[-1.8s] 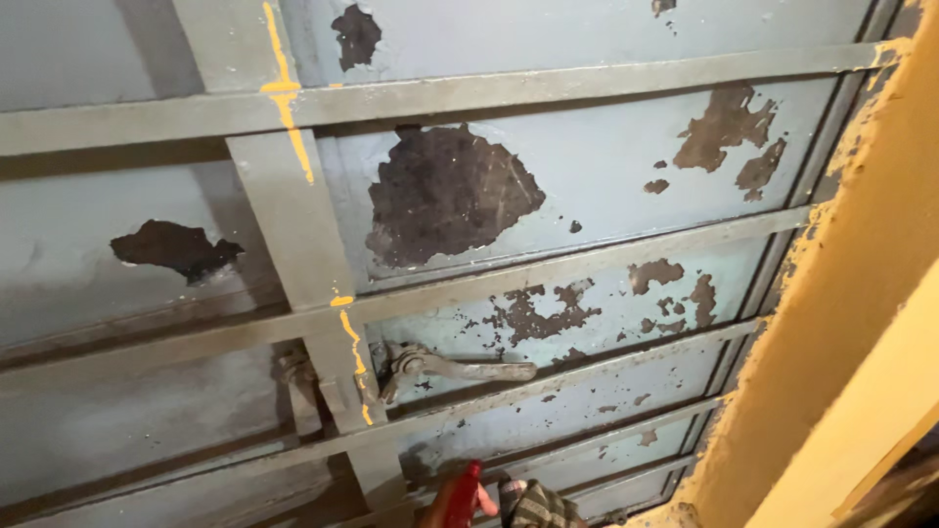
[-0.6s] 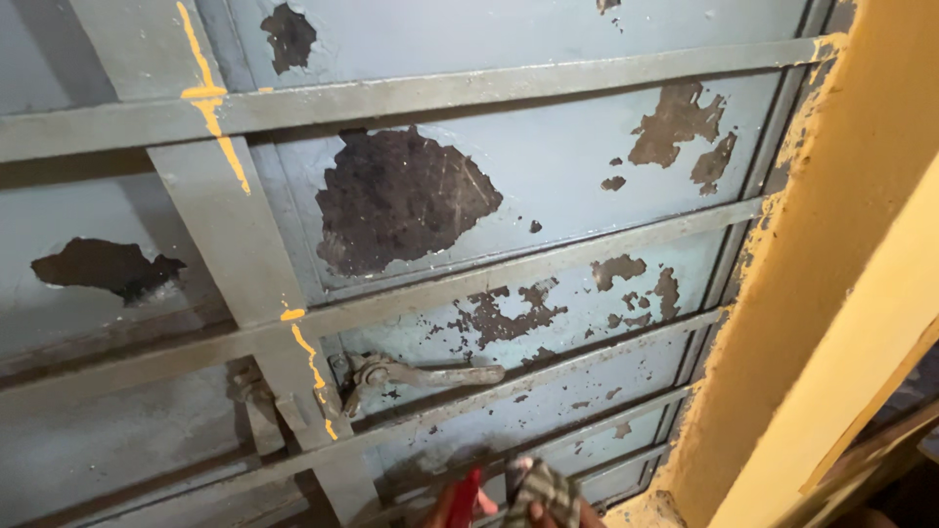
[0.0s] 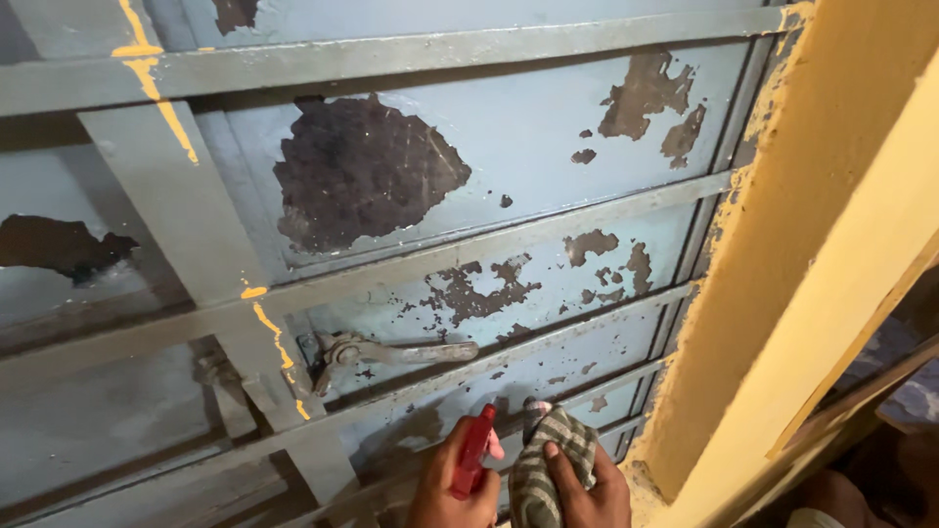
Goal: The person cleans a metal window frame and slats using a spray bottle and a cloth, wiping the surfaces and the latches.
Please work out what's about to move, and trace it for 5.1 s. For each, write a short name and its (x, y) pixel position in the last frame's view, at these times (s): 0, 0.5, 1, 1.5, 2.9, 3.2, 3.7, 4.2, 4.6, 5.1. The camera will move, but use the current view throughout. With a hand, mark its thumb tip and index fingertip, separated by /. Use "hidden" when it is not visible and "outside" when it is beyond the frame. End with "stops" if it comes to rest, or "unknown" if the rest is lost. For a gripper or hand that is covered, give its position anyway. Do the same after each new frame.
spray bottle with red trigger head: (469, 463) (475, 474) (476, 472) (475, 478) (524, 451) (531, 444) (555, 412) (555, 422) (550, 425) (580, 398)
green and white checked cloth: (552, 461) (559, 468) (556, 473) (557, 478) (587, 464) (591, 462) (600, 460) (601, 463) (606, 460) (611, 456)
left hand: (491, 474)/(497, 446) (490, 478)/(498, 441) (498, 480)/(498, 458) (495, 483)/(494, 465) (543, 458)/(538, 408) (546, 453)/(548, 413) (571, 423)/(570, 395) (570, 433)/(571, 406) (566, 434)/(566, 410) (594, 409)/(588, 373)
right hand: (550, 448)/(552, 422) (557, 452)/(561, 429) (558, 450)/(555, 445) (560, 453)/(556, 453) (588, 449)/(592, 433) (591, 452)/(598, 431) (595, 455)/(605, 435) (597, 457)/(607, 439) (607, 453)/(614, 435) (611, 452)/(620, 433)

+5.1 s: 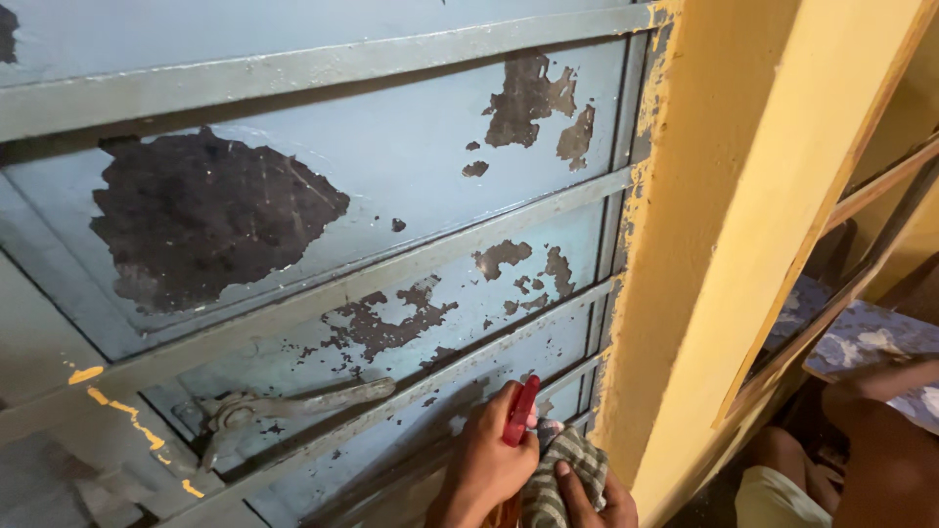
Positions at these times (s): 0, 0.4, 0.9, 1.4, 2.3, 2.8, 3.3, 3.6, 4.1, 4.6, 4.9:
spray bottle with red trigger head: (518, 419) (523, 425) (480, 464) outside outside outside outside outside stops
green and white checked cloth: (562, 472) (565, 474) (557, 479) outside outside outside outside outside outside stops
left hand: (533, 430)/(524, 391) (536, 436)/(524, 389) (496, 470)/(497, 435) outside outside outside outside outside outside outside outside
right hand: (561, 468)/(569, 445) (565, 468)/(571, 448) (558, 472)/(564, 452) (418, 526)/(417, 493) (339, 526)/(337, 518) (329, 526)/(329, 519) outside/(334, 525) (336, 524)/(338, 523) outside/(340, 516) outside/(336, 522) outside

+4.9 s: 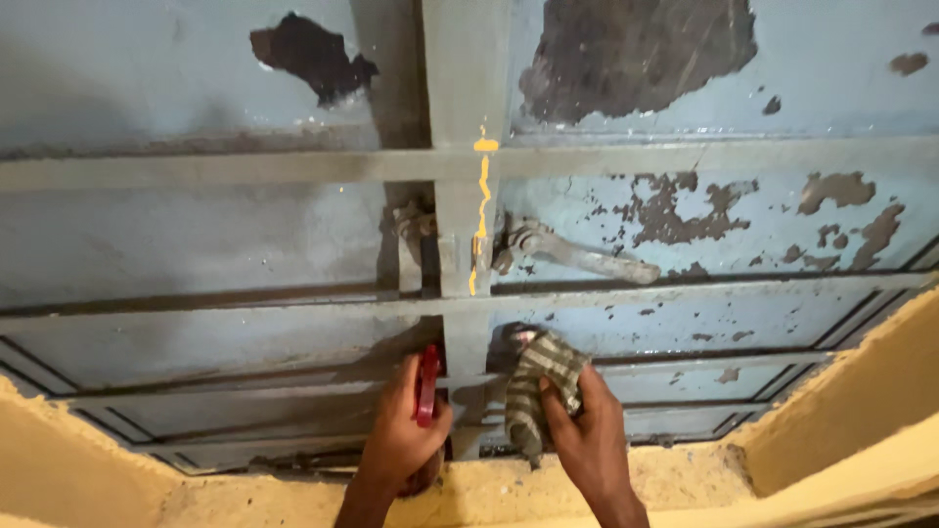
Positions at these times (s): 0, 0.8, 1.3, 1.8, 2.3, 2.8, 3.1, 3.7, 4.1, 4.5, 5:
green and white checked cloth: (543, 387) (526, 357) (515, 371) (536, 367) (529, 366) (528, 360) (564, 365) (574, 378) (514, 383) (536, 358) (526, 370)
right hand: (545, 382)/(546, 366) (526, 354)/(534, 337) (515, 371)/(521, 342) (536, 370)/(544, 352) (525, 381)/(540, 353) (529, 376)/(538, 349) (560, 380)/(573, 349) (558, 374)/(566, 365) (507, 372)/(516, 357) (545, 355)/(548, 335) (533, 361)/(540, 342)

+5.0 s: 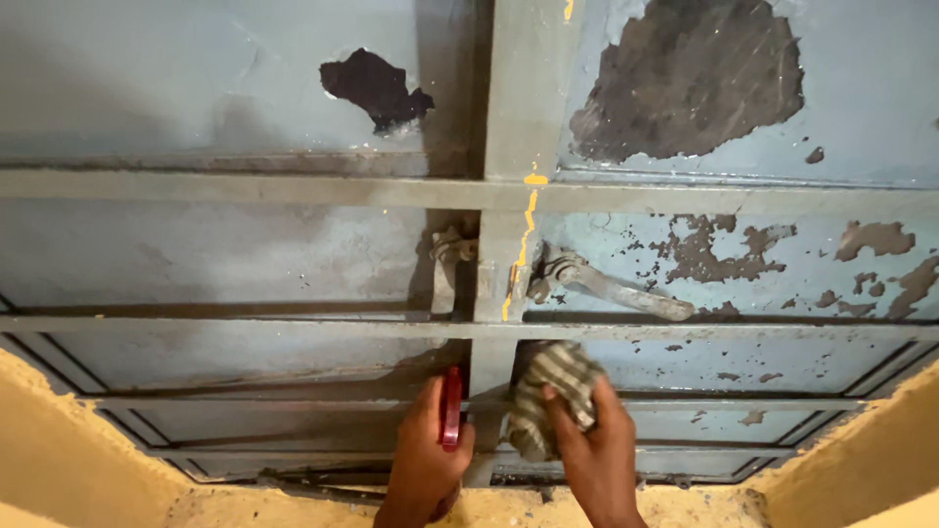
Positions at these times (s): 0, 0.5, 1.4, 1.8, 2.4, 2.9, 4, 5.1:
green and white checked cloth: (552, 396) (601, 383) (566, 385) (595, 384) (580, 390) (605, 399) (544, 422) (600, 391)
right hand: (559, 387)/(566, 368) (594, 381)/(598, 362) (568, 382)/(574, 366) (577, 387)/(585, 377) (579, 394)/(586, 375) (598, 400)/(593, 377) (529, 405)/(549, 399) (605, 390)/(609, 368)

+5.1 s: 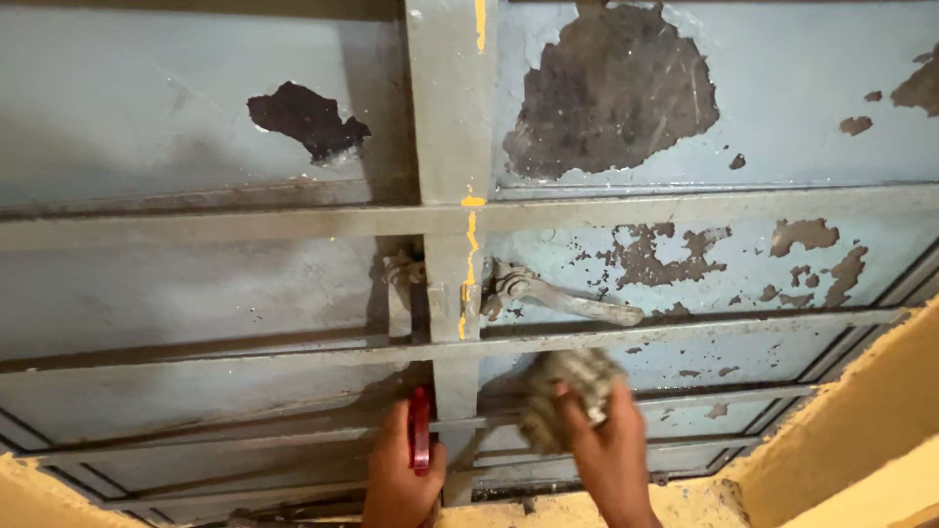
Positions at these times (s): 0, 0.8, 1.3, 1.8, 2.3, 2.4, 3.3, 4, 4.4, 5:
spray bottle with red trigger head: (420, 441) (418, 438) (416, 439) (416, 436) (418, 434) (416, 435) (477, 444) (504, 432) stops
green and white checked cloth: (566, 395) (578, 391) (622, 385) (604, 393) (602, 395) (614, 390) (609, 382) (615, 388) (637, 381) (613, 387)
left hand: (439, 442)/(409, 394) (440, 443)/(408, 395) (435, 444)/(410, 395) (436, 441)/(414, 395) (439, 439)/(419, 398) (438, 438)/(413, 393) (500, 434)/(500, 394) (520, 423)/(518, 392) stops
right hand: (570, 393)/(573, 371) (584, 392)/(592, 382) (611, 389)/(610, 375) (603, 392)/(600, 372) (611, 390)/(607, 370) (610, 388)/(608, 372) (609, 377)/(606, 362) (609, 382)/(613, 370) (629, 380)/(639, 363) (612, 392)/(612, 373)

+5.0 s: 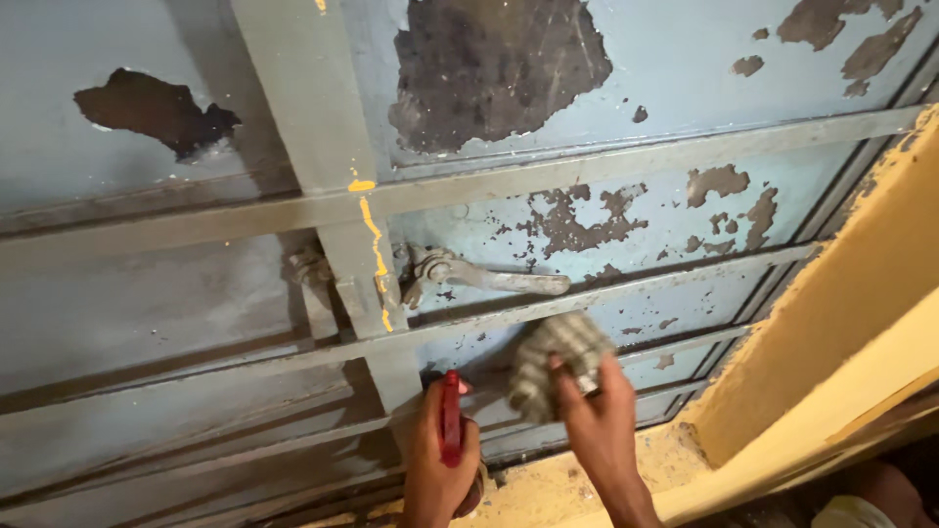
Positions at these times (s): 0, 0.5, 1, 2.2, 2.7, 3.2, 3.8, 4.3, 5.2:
spray bottle with red trigger head: (450, 431) (454, 431) (454, 431) (524, 416) (497, 426) (450, 430) (449, 442) stops
green and white checked cloth: (558, 362) (570, 356) (563, 370) (610, 449) (605, 446) (584, 400) (545, 372) (550, 370) (556, 377)
left hand: (465, 416)/(461, 387) (466, 421)/(462, 390) (466, 422)/(465, 389) (547, 423)/(555, 406) (518, 429)/(530, 395) (460, 421)/(463, 388) (465, 424)/(460, 394) stops
right hand: (557, 367)/(556, 348) (571, 358)/(570, 342) (566, 378)/(560, 354) (616, 442)/(620, 407) (610, 441)/(616, 404) (590, 395)/(590, 370) (534, 378)/(544, 358) (546, 374)/(553, 362) (554, 373)/(556, 354)

